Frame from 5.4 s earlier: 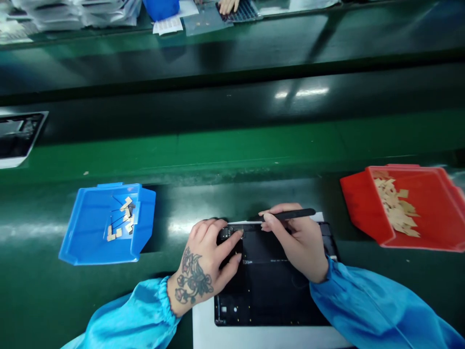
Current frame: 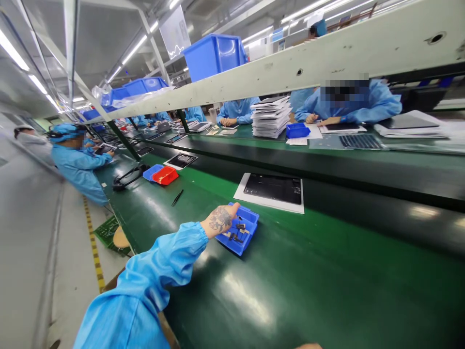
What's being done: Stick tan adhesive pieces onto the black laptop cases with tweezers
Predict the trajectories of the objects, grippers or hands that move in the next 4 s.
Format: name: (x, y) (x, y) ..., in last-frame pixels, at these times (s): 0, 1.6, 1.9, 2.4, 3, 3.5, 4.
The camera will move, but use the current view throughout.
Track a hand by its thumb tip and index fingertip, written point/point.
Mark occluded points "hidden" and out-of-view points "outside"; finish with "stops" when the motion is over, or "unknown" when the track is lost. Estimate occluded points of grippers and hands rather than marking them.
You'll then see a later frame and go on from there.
tan adhesive piece with wire: hidden (242, 213) (240, 209) (246, 214) outside outside outside
left hand: (232, 217)/(239, 210) (234, 212)/(238, 197) (231, 204)/(226, 190) (239, 215)/(234, 197) outside outside/(394, 347) outside

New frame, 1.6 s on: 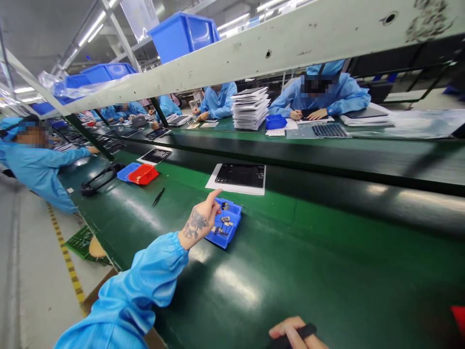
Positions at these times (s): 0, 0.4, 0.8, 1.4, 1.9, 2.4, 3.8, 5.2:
black tweezers: hidden hidden hidden (418, 347) outside outside hidden outside
tan adhesive piece with wire: (225, 206) (221, 202) (227, 206) outside (367, 318) outside outside outside
left hand: (216, 205)/(220, 190) (213, 197)/(206, 183) (220, 207)/(214, 190) (346, 331)/(398, 346) (364, 310)/(354, 307) outside outside outside

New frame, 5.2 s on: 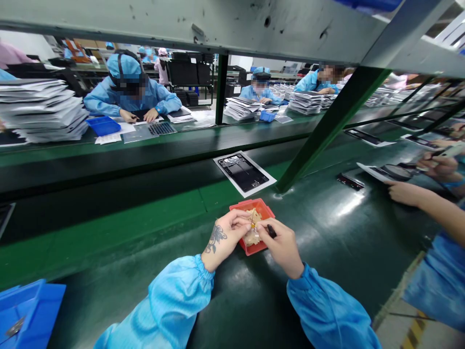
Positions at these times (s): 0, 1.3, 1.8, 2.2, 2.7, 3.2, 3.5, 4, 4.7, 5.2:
black tweezers: (270, 231) (220, 183) hidden hidden hidden (235, 313) (183, 293) hidden hidden (180, 257)
black laptop case: (244, 173) (217, 172) (203, 204) (192, 230) (175, 270) (194, 332) (193, 328) stops
white protective sheet: (240, 188) (219, 193) (200, 206) (186, 216) (167, 229) (182, 266) (149, 273) stops
tan adhesive piece with wire: (254, 222) (120, 338) (110, 335) (109, 335) outside outside (132, 319) (137, 325) (156, 294) (164, 282)
left hand: (252, 225)/(250, 217) (109, 337)/(125, 304) (94, 343)/(121, 306) (93, 344)/(120, 310) outside/(70, 324) outside/(111, 313) (118, 325)/(140, 275) (123, 333)/(144, 278) outside/(169, 311) (152, 312)/(162, 296)
right hand: (259, 226)/(256, 230) (220, 186)/(227, 187) unknown

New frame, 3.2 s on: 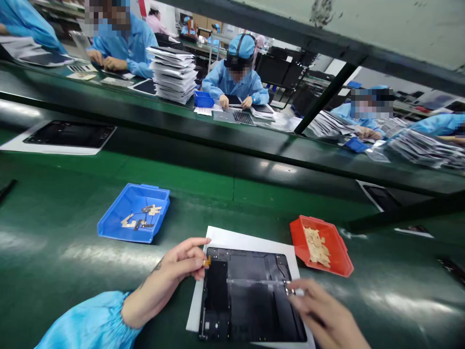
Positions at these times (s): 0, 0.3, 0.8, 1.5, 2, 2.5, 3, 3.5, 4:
black tweezers: (309, 308) (300, 265) hidden hidden (251, 234) (250, 235) (245, 239) stops
white protective sheet: (249, 242) (231, 230) stops
tan adhesive piece with wire: (206, 262) (245, 257) (251, 264) (239, 251) (233, 246) (231, 246) (224, 251) stops
left hand: (205, 258)/(211, 242) (243, 255)/(244, 231) (245, 262)/(249, 235) (229, 262)/(267, 270) (219, 260)/(227, 254) (210, 261)/(222, 252) (216, 263)/(226, 257) stops
right hand: (298, 306)/(287, 311) (323, 257)/(278, 254) unknown

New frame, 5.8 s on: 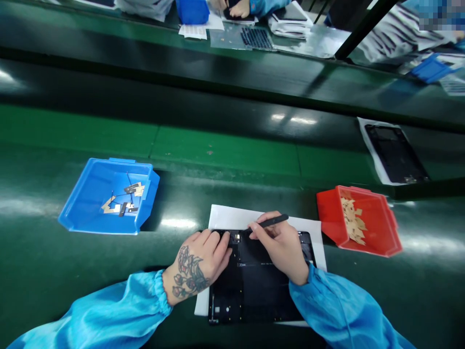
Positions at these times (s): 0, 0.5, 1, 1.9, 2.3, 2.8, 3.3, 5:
black tweezers: (267, 223) (265, 225) (274, 227) (269, 221) (279, 233) (393, 154) (346, 154) (316, 310)
black laptop case: (262, 277) (262, 277) (262, 277) (262, 277) (262, 277) (259, 267) (220, 131) (183, 127)
white protective sheet: (243, 217) (243, 217) (243, 217) (243, 217) (243, 217) (264, 322) (222, 164) (184, 156)
black laptop case: (395, 153) (395, 153) (395, 153) (395, 153) (395, 153) (395, 153) (363, 145) (238, 261)
white protective sheet: (375, 157) (375, 157) (375, 157) (375, 157) (375, 157) (375, 157) (339, 150) (176, 284)
left hand: (228, 248)/(229, 233) (228, 249)/(234, 234) (224, 255)/(240, 233) (222, 251)/(231, 233) (225, 244)/(235, 231) (241, 219)/(239, 220) (203, 90)/(206, 87) (124, 188)/(130, 191)
right hand: (252, 223)/(258, 223) (252, 226)/(256, 227) (259, 226)/(262, 225) (258, 221)/(257, 217) (272, 230)/(267, 231) (373, 157)/(372, 168) (340, 162)/(347, 161) (293, 306)/(282, 303)

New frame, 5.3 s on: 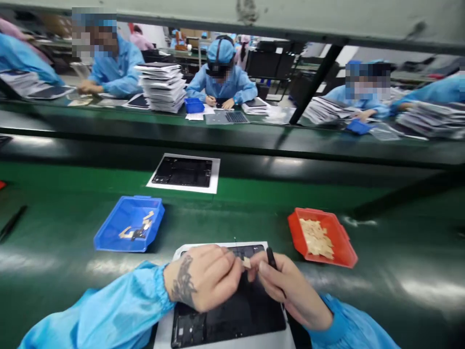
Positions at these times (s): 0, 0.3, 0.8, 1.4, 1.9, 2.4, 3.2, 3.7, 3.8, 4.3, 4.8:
black tweezers: (272, 264) (321, 263) (357, 258) (376, 255) (368, 254) (361, 257) (356, 245) (301, 284) (251, 293) (246, 288) (285, 255)
tan adhesive piece with wire: (246, 263) (290, 255) (332, 248) (336, 230) (338, 241) (334, 239) (278, 225) (236, 256) (234, 260) (233, 263) (243, 260)
left hand: (228, 272)/(243, 270) (287, 248)/(288, 251) (340, 253)/(326, 248) (327, 224)/(319, 229) (337, 239)/(333, 241) (333, 238)/(336, 239) (279, 224)/(275, 205) (230, 253)/(238, 246) (228, 259)/(238, 250) (227, 261)/(239, 252) (190, 255)/(200, 242)
right hand: (255, 261)/(254, 276) (295, 256)/(292, 266) (331, 248)/(331, 256) (354, 242)/(352, 248) (344, 242)/(342, 251) (337, 243)/(328, 243) (343, 237)/(334, 231) (279, 284)/(273, 269) (258, 310)/(256, 291) (268, 316)/(243, 301) (273, 255)/(273, 255)

